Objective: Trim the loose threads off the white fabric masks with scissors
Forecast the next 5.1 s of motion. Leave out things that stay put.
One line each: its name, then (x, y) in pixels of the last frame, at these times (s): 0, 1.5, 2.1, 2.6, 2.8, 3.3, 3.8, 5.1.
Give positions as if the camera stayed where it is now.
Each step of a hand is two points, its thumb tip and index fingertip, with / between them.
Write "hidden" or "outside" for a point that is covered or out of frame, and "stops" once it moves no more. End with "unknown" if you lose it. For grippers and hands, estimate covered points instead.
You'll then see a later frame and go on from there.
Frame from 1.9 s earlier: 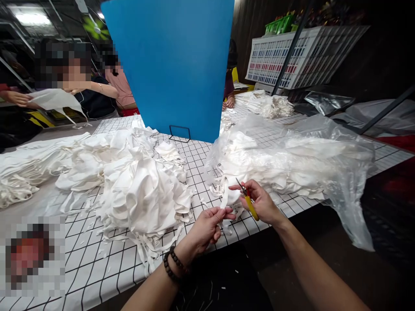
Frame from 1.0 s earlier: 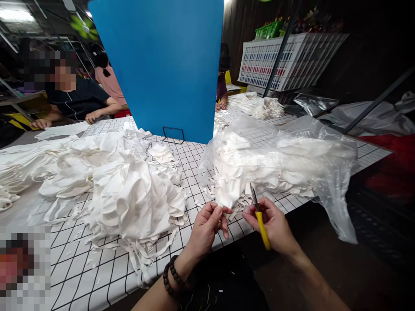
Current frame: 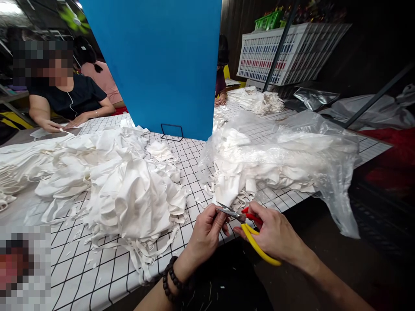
scissors with yellow and red handles: (248, 225) (213, 185) (217, 171) (224, 237) (238, 226) (212, 207) (226, 220) (233, 220)
white fabric mask: (226, 191) (207, 214) (204, 204) (196, 208) (193, 210) (192, 209) (197, 207) (202, 207)
left hand: (225, 212)/(228, 219) (201, 247)/(199, 257) (176, 218)/(177, 219) unknown
right hand: (244, 228)/(252, 221) (215, 187)/(213, 182) (215, 176)/(214, 169) (234, 235)/(224, 229) (229, 228)/(228, 216) (200, 212)/(208, 200) (221, 229)/(225, 215) (221, 223)/(232, 216)

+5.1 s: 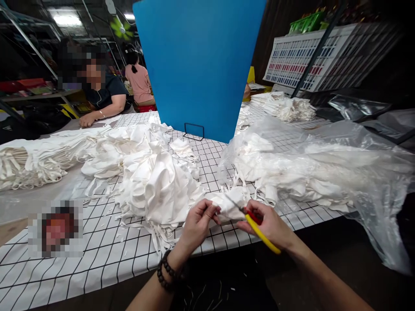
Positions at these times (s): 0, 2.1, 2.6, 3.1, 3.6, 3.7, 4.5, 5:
scissors with yellow and red handles: (253, 222) hidden hidden hidden (269, 204) (271, 198) (266, 203) (256, 221)
white fabric mask: hidden hidden hidden (229, 188) (240, 190) (243, 194) (239, 193) (237, 194)

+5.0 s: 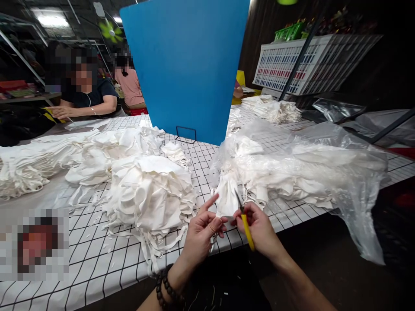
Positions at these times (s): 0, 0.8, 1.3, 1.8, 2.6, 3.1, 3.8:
scissors with yellow and red handles: (246, 223) (248, 236) (248, 239) (251, 240) (254, 193) (261, 234) (233, 212)
white fabric mask: (227, 197) (227, 197) (226, 197) (225, 198) (208, 204) (205, 208) (202, 208)
left hand: (222, 217)/(226, 224) (225, 222)/(228, 230) (226, 224)/(228, 234) (224, 226)/(225, 236) (186, 218)/(185, 217) (233, 211)/(237, 219) (217, 221)/(220, 226)
right hand: (235, 218)/(242, 215) (237, 240)/(248, 229) (238, 239)/(251, 234) (240, 236)/(254, 235) (239, 187)/(244, 189) (245, 224)/(254, 224) (222, 211)/(231, 206)

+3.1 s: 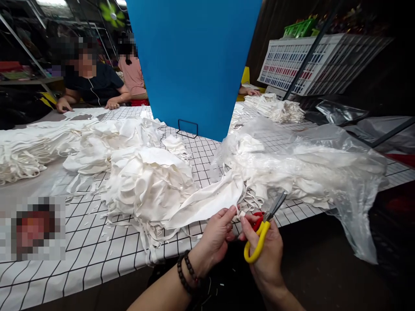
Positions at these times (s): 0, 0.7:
scissors with yellow and red handles: (261, 229) (234, 207)
left hand: (234, 206)/(237, 214) (218, 215)/(220, 219)
right hand: (245, 219)/(254, 219) (222, 206)/(232, 201)

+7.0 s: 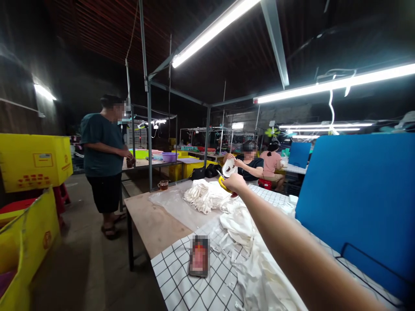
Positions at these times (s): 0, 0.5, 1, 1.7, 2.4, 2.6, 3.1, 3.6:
scissors with yellow and red handles: (223, 182) (231, 187) outside hidden hidden hidden hidden hidden
right hand: (222, 184)/(227, 186) (228, 191)/(233, 192) outside unknown

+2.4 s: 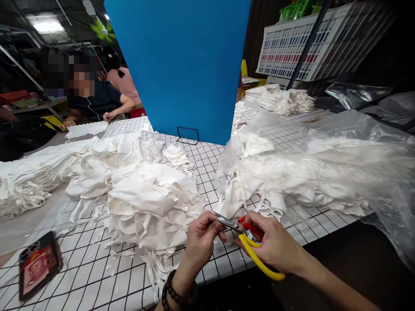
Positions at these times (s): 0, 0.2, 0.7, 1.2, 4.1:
scissors with yellow and red handles: (248, 238) (247, 237) (247, 241) (261, 193) (247, 232)
white fabric mask: (232, 200) (231, 200) (231, 201) (231, 213) (210, 238)
left hand: (223, 220)/(223, 228) (222, 221)/(222, 229) (223, 223)/(222, 231) (204, 242)/(207, 251) (208, 231)/(214, 236)
right hand: (238, 240)/(247, 235) (238, 241)/(248, 235) (236, 245)/(248, 240) (251, 194)/(254, 188) (235, 238)/(240, 222)

